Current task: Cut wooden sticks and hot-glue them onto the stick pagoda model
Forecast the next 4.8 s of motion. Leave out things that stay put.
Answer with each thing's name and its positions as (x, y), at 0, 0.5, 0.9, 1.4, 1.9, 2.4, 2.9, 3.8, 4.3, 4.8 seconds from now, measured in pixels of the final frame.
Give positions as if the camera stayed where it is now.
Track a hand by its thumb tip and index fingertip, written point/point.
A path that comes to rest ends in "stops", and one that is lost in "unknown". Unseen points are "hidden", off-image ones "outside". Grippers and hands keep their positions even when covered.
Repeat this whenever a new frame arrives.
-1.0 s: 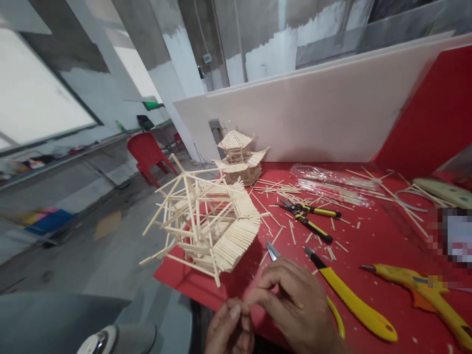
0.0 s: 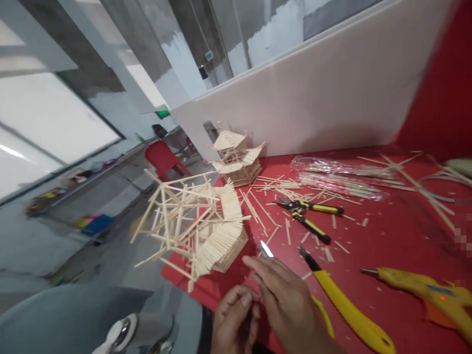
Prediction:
short wooden stick: hidden hidden hidden hidden hidden hidden hidden (235, 315) (224, 310) (217, 305)
left hand: (251, 294)/(253, 300) (268, 278)/(268, 285) (258, 252)/(261, 262) (272, 220)/(277, 214) (279, 225)/(278, 219) (278, 223)/(274, 216) (288, 230)/(291, 235) (231, 300)/(243, 320) (220, 303)/(229, 315) (212, 304)/(220, 311)
right hand: (263, 277)/(244, 264) (266, 280)/(256, 278) (253, 271)/(257, 280) (294, 232)/(287, 227) (368, 212)/(368, 213) unknown

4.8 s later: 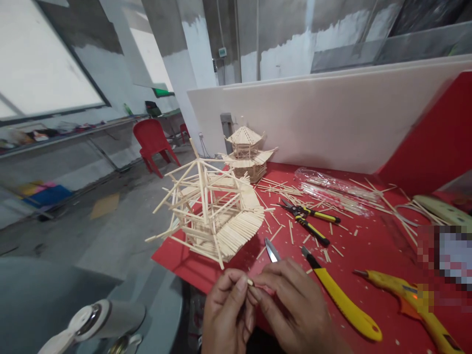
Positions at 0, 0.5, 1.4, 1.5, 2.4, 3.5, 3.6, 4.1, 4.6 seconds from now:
short wooden stick: (250, 282) (242, 281) (223, 267) (225, 267) (283, 274) hidden hidden hidden (295, 265)
left hand: (250, 279)/(247, 290) (242, 281)/(241, 287) (218, 271)/(224, 285) (220, 272)/(225, 288) (289, 280)/(278, 270) (289, 234)/(283, 233) (290, 231)/(283, 232) (302, 253)/(301, 275) (298, 259)/(299, 272)
right hand: (262, 288)/(253, 286) (253, 287)/(245, 288) (232, 268)/(223, 263) (236, 272)/(227, 267) (297, 280)/(287, 272) (279, 222)/(280, 216) (280, 221)/(282, 217) (302, 262)/(292, 254) (321, 271)/(310, 265)

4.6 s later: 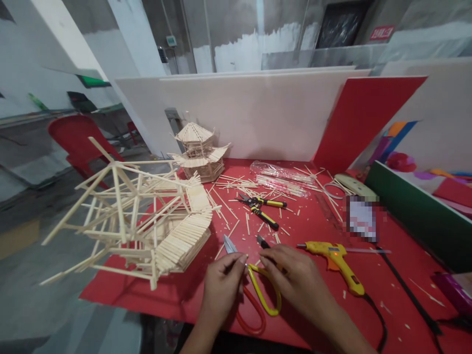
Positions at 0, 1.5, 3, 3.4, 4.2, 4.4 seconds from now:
short wooden stick: (246, 262) hidden hidden hidden hidden (260, 289)
left hand: (247, 255)/(251, 266) (234, 227)/(239, 225) unknown
right hand: (266, 260)/(259, 257) (246, 211)/(248, 205) (286, 194)/(286, 189) (287, 198)/(287, 192) (267, 265)/(264, 271) (275, 271)/(271, 277)

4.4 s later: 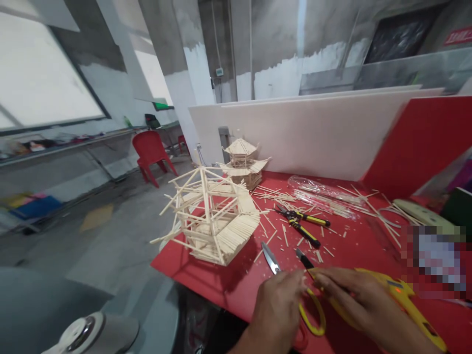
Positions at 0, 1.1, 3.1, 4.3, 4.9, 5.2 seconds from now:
yellow utility knife: (333, 300) (324, 283) (298, 304) (300, 304) (300, 295) (309, 283)
short wooden stick: (308, 290) (279, 271) (272, 276) stops
left hand: (302, 285)/(311, 279) (282, 266)/(284, 279) (278, 270)/(282, 293) (279, 270)/(280, 287) (277, 257)/(274, 266) (274, 255)/(267, 260)
right hand: (324, 278)/(318, 284) (327, 291)/(317, 273) (298, 303)/(291, 279) (297, 301)/(293, 286) (305, 288)/(299, 277) (308, 280)/(309, 267)

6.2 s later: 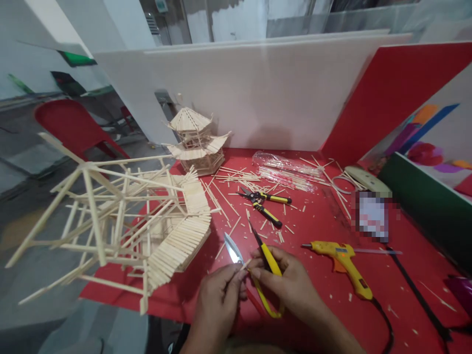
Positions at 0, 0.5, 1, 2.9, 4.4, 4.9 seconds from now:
yellow utility knife: (269, 259) (264, 257) (264, 261) (263, 328) (316, 284) (267, 317)
short wooden stick: (242, 270) (239, 271) (238, 275) (221, 319) (201, 316) (227, 310)
left hand: (249, 272)/(255, 283) (248, 271)/(249, 278) (240, 272)/(248, 283) (229, 315)/(230, 341) (218, 315)/(221, 324) (232, 305)/(236, 329)
right hand: (251, 267)/(253, 258) (245, 263)/(249, 256) (248, 265)/(252, 258) (259, 336)/(263, 307) (298, 308)/(288, 300) (263, 327)/(269, 322)

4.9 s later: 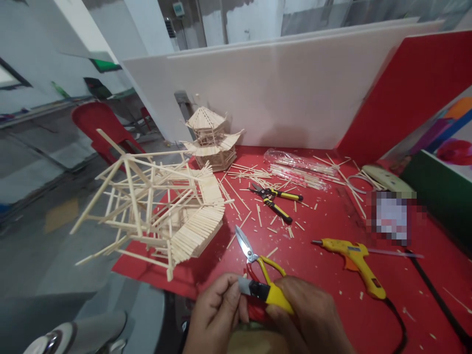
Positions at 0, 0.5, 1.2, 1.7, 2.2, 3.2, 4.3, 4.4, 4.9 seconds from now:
yellow utility knife: (276, 297) (275, 299) (302, 260) (308, 256) stops
scissors with red and yellow handles: (258, 265) (258, 265) (258, 265) (257, 264) (272, 276) (263, 261) stops
black and yellow pliers: (274, 199) (274, 199) (274, 199) (274, 199) (274, 199) (271, 198) (272, 282) (270, 283) (262, 283)
short wooden stick: (239, 288) (241, 293) (240, 269) (232, 265) (230, 265) (240, 251) (231, 275) (232, 274) (235, 263)
left hand: (244, 284)/(246, 306) (247, 291)/(244, 321) (245, 273)/(248, 274) (236, 269)/(238, 268) (231, 267)/(235, 268) (243, 253)/(243, 251) (234, 268)/(239, 273) (233, 272)/(238, 281) (236, 270)/(241, 276)
right hand: (272, 307)/(277, 304) (269, 310)/(276, 310) (300, 264)/(303, 253) (258, 291)/(255, 264) (279, 291)/(273, 257) (280, 214)/(279, 191) (294, 310)/(274, 264) (293, 314)/(271, 265) (293, 321)/(268, 262)

